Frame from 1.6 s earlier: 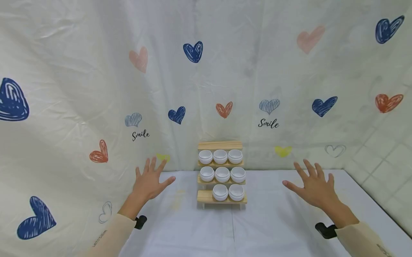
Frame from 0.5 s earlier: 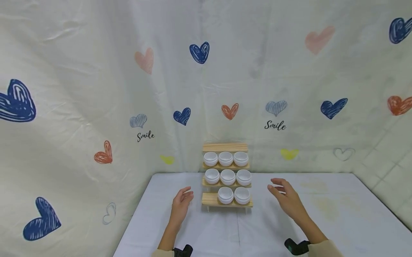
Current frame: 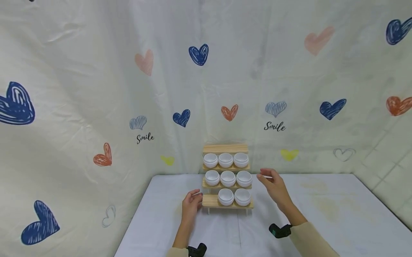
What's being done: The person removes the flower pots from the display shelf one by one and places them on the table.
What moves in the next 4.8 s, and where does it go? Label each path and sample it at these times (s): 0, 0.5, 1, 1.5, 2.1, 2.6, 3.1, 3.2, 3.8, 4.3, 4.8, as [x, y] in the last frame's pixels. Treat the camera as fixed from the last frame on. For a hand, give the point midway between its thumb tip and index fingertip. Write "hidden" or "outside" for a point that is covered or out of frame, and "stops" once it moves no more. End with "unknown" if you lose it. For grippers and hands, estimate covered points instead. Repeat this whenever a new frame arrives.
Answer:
small white flower pot: [241, 160] [241, 160] [241, 160] [241, 159] [241, 160] [241, 159] [242, 160] [243, 159] [250, 160] [255, 162] [261, 165]
right hand: [265, 172] [257, 159] [250, 156] [249, 157] [248, 159] [247, 160] [248, 160] [250, 159] [256, 157] [262, 160] [267, 164]

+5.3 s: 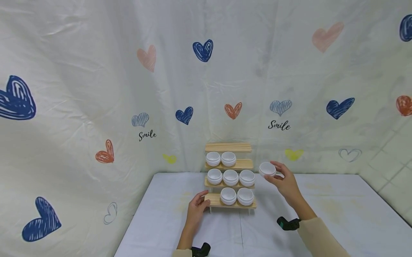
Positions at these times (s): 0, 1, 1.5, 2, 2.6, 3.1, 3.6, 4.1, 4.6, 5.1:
small white flower pot: [267, 169] [267, 177] [267, 181] stops
right hand: [273, 168] [274, 177] [273, 181] stops

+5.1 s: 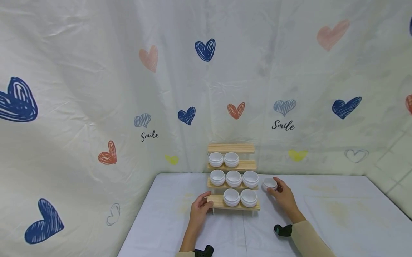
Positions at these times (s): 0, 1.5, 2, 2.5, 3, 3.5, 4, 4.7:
right hand: [277, 184] [279, 184] [280, 184] [285, 183] [274, 167] [261, 157] [248, 152] [242, 154]

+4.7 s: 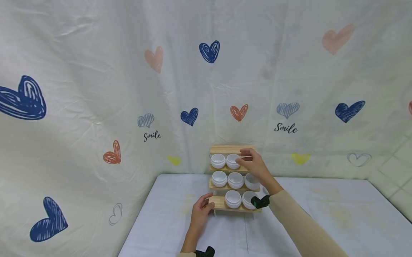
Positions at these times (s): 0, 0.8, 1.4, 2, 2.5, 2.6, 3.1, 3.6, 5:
small white flower pot: [233, 161] [233, 161] [233, 161] [234, 161] [233, 161] [233, 161] [234, 160] [237, 159] [249, 162]
right hand: [244, 155] [241, 160] [240, 160] [240, 160] [240, 160] [240, 160] [241, 159] [244, 159] [255, 162]

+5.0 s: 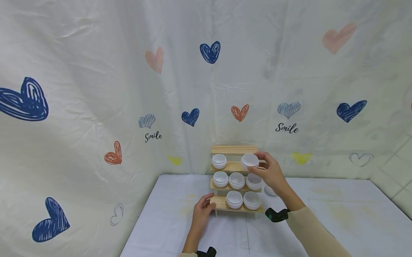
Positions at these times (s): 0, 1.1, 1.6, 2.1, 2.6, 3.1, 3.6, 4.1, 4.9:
small white flower pot: [250, 162] [267, 166] [273, 169] [279, 172] [283, 177] [289, 182] [291, 184] [291, 185] [291, 187]
right hand: [256, 162] [274, 166] [280, 168] [286, 171] [291, 176] [296, 182] [298, 184] stops

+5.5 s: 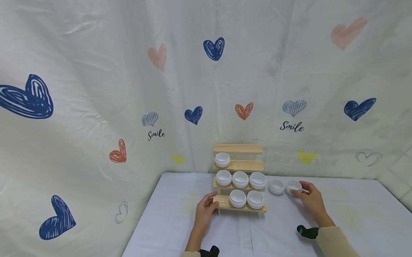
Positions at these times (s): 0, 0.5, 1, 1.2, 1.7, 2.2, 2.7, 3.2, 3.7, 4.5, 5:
right hand: [302, 187] [302, 186] [301, 187] [301, 187] [301, 187] [302, 187] [303, 187] [308, 190] [300, 186] [266, 170] [249, 162]

